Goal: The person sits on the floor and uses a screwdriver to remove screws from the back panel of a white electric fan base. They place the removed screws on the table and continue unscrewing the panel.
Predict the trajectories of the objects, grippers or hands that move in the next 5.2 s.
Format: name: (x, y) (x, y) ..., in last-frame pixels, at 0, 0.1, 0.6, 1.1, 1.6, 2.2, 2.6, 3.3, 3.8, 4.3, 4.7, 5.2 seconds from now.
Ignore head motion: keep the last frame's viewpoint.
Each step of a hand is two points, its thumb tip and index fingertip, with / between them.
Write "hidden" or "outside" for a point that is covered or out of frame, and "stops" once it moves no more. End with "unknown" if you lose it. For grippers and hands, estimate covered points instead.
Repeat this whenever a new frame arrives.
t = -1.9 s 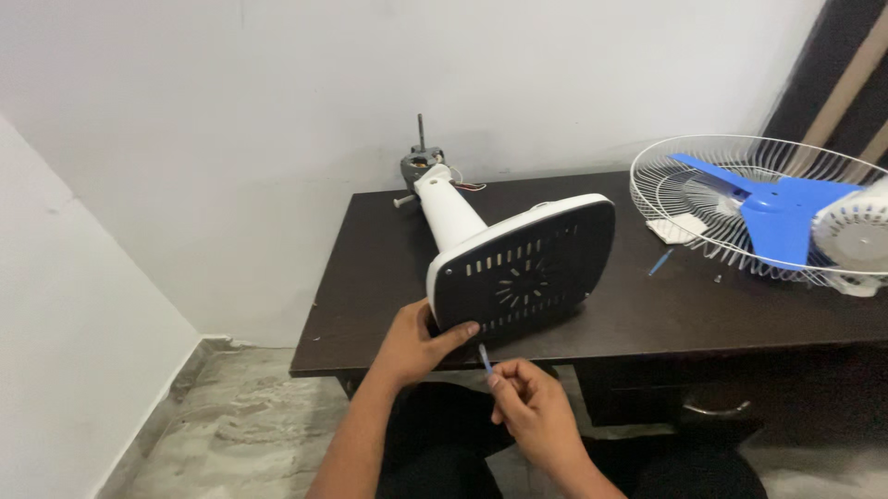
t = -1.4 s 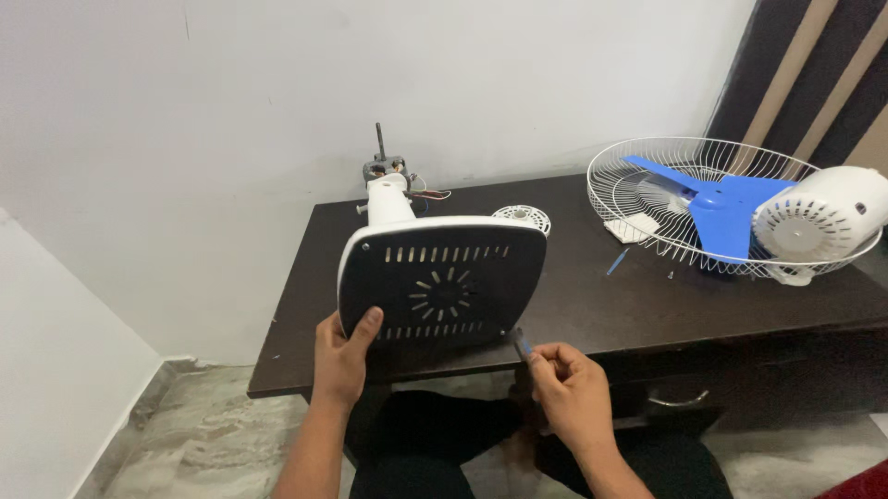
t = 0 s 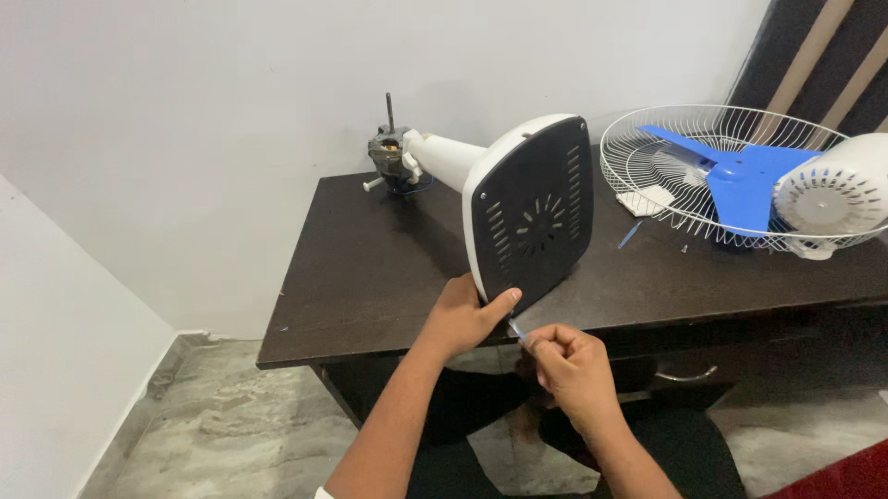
left hand: (516, 292)/(502, 292) (511, 293)/(498, 297) (509, 294)/(496, 300) (507, 294)/(496, 298) (513, 296)/(503, 289) (502, 319)/(505, 278) (504, 318)/(505, 283) (509, 313)/(508, 281) (511, 314)/(507, 285) (513, 313)/(506, 286) (514, 320)/(508, 288) (513, 321)/(504, 296)
right hand: (531, 337)/(522, 348) (536, 336)/(525, 344) (530, 336)/(524, 343) (530, 334)/(534, 328) (527, 343)/(519, 328) (537, 335)/(537, 320) (544, 335)/(535, 332) (547, 331)/(539, 336) (548, 328)/(538, 337) (529, 339)/(542, 338) (549, 321)/(535, 341) (534, 337)/(536, 330)

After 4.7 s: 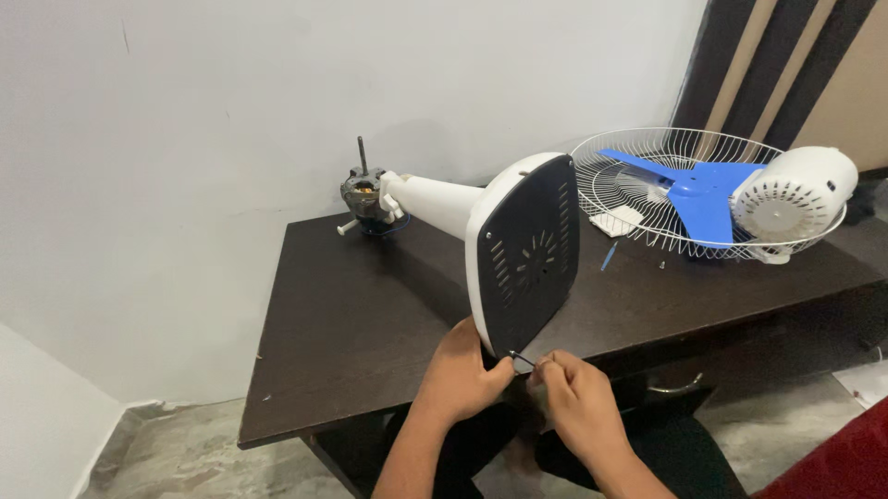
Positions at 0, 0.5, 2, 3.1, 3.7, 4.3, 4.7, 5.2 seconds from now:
thin blue screwdriver: (533, 365) (528, 365) (529, 361) (527, 362) (527, 370) (531, 364) (570, 337) (561, 329)
right hand: (542, 351)/(529, 373) (531, 370)/(531, 362) (530, 367)/(535, 361) (527, 364)/(521, 348) (529, 375)/(522, 354) (524, 365)/(529, 358) (565, 343)/(566, 330) (523, 340)/(533, 334)

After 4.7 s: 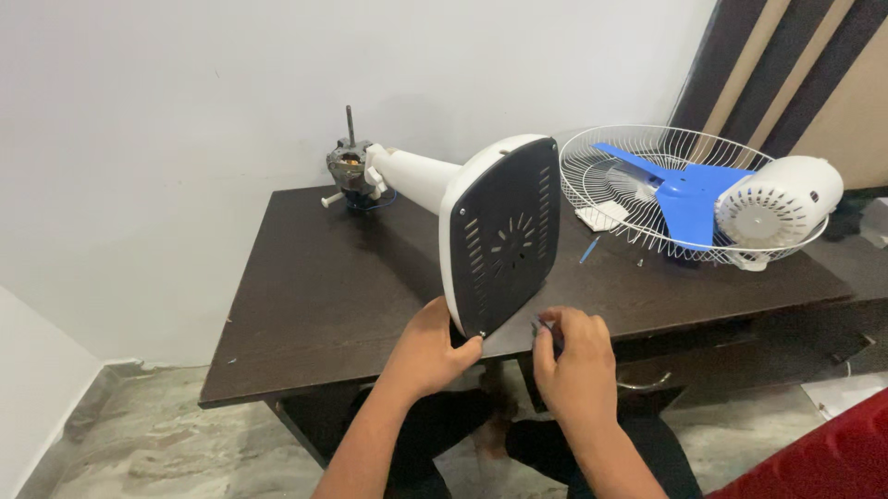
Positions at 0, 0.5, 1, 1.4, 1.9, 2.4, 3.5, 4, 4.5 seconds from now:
small silver screw: (481, 334) (481, 334) (488, 332) (488, 329) (495, 329) (496, 331) (670, 269) (655, 273) (658, 270)
left hand: (479, 340)/(469, 313) (481, 339)/(467, 297) (475, 347)/(471, 296) (481, 320)/(473, 288) (490, 323)/(480, 315) (494, 324)/(483, 315) (485, 331)/(475, 310) (488, 328)/(472, 314) (485, 326)/(470, 317)
right hand: (542, 334)/(545, 321) (501, 328)/(512, 323) (488, 339)/(496, 333) (488, 339)/(499, 334) (491, 336)/(502, 333) (492, 336)/(503, 332) (677, 270)/(680, 264) (655, 277)/(668, 272) (655, 303)/(658, 281)

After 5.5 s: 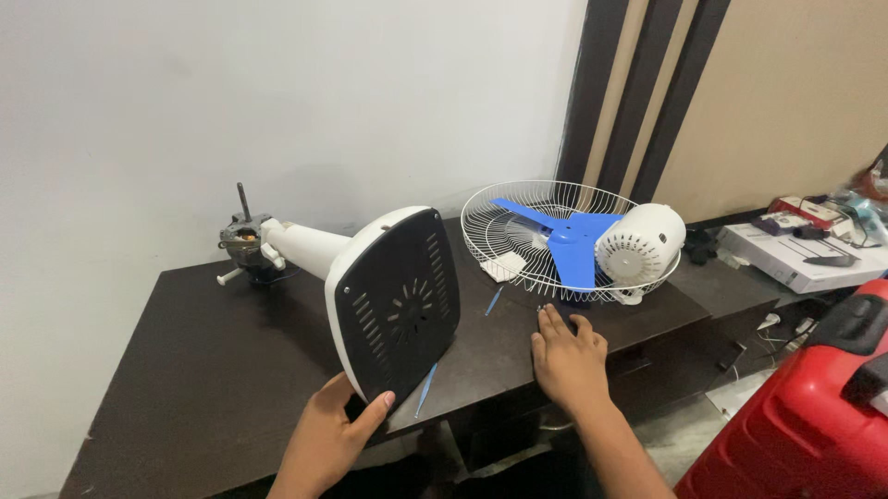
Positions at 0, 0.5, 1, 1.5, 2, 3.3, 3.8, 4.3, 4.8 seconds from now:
white fan stand with black base panel and motor: (375, 295) (381, 296) (371, 298) (384, 294) (378, 298) (377, 301) (361, 322) (349, 334) (344, 352)
thin blue screwdriver: (425, 390) (425, 390) (425, 390) (425, 390) (425, 390) (429, 404) (434, 401) (446, 400) (444, 398)
left hand: (395, 393)/(380, 393) (391, 394)/(383, 389) (386, 399)/(374, 395) (393, 403)/(383, 386) (387, 400)/(380, 382) (386, 397)/(377, 393) (332, 420)/(315, 382) (293, 423)/(241, 377) (270, 381)/(228, 359)
right hand: (539, 339)/(545, 312) (550, 359)/(557, 329) (549, 364)/(554, 330) (555, 370)/(559, 337) (552, 371)/(556, 338) (439, 425)/(431, 414) (434, 423)/(430, 412) (444, 419)/(440, 411) (443, 413)/(440, 406)

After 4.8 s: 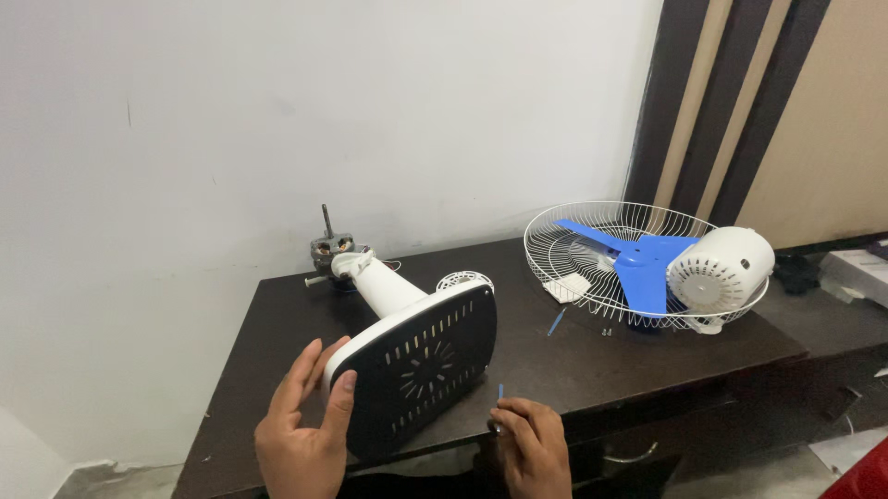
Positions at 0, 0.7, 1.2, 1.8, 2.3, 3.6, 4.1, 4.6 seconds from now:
white fan stand with black base panel and motor: (409, 352) (414, 351) (411, 342) (379, 331) (375, 338) (415, 319) (419, 316) (431, 320)
thin blue screwdriver: (499, 403) (499, 404) (500, 403) (498, 403) (498, 407) (512, 415) (502, 424) (427, 471)
left hand: (347, 371)/(313, 349) (380, 426)/(359, 400) (379, 405)/(347, 386) (340, 329)/(281, 298) (343, 341)/(332, 340) (407, 378)/(408, 387) (411, 381)/(411, 385) (421, 398)/(418, 388)
right hand: (499, 422)/(496, 413) (499, 421)/(495, 415) (499, 425)/(497, 415) (496, 424)/(494, 414) (494, 433)/(492, 418) (518, 420)/(523, 414) (507, 438)/(509, 424) (431, 486)/(421, 484)

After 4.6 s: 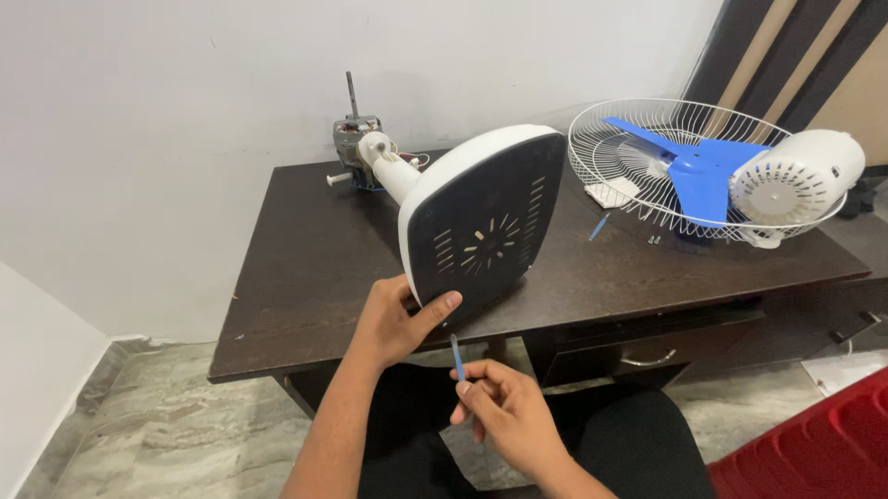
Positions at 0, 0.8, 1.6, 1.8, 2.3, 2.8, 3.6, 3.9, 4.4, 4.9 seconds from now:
thin blue screwdriver: (459, 367) (460, 359) (460, 351) (464, 360) (451, 354) (448, 352) (449, 353) (446, 371) (460, 363) (450, 365)
right hand: (463, 381)/(452, 378) (470, 359)/(451, 370) (463, 353)/(457, 365) (469, 351)/(457, 363) (450, 351)/(451, 367) (450, 357)/(456, 366) (455, 358)/(450, 365) (446, 357)/(444, 366) (464, 366)/(442, 348) (450, 363)/(447, 371)

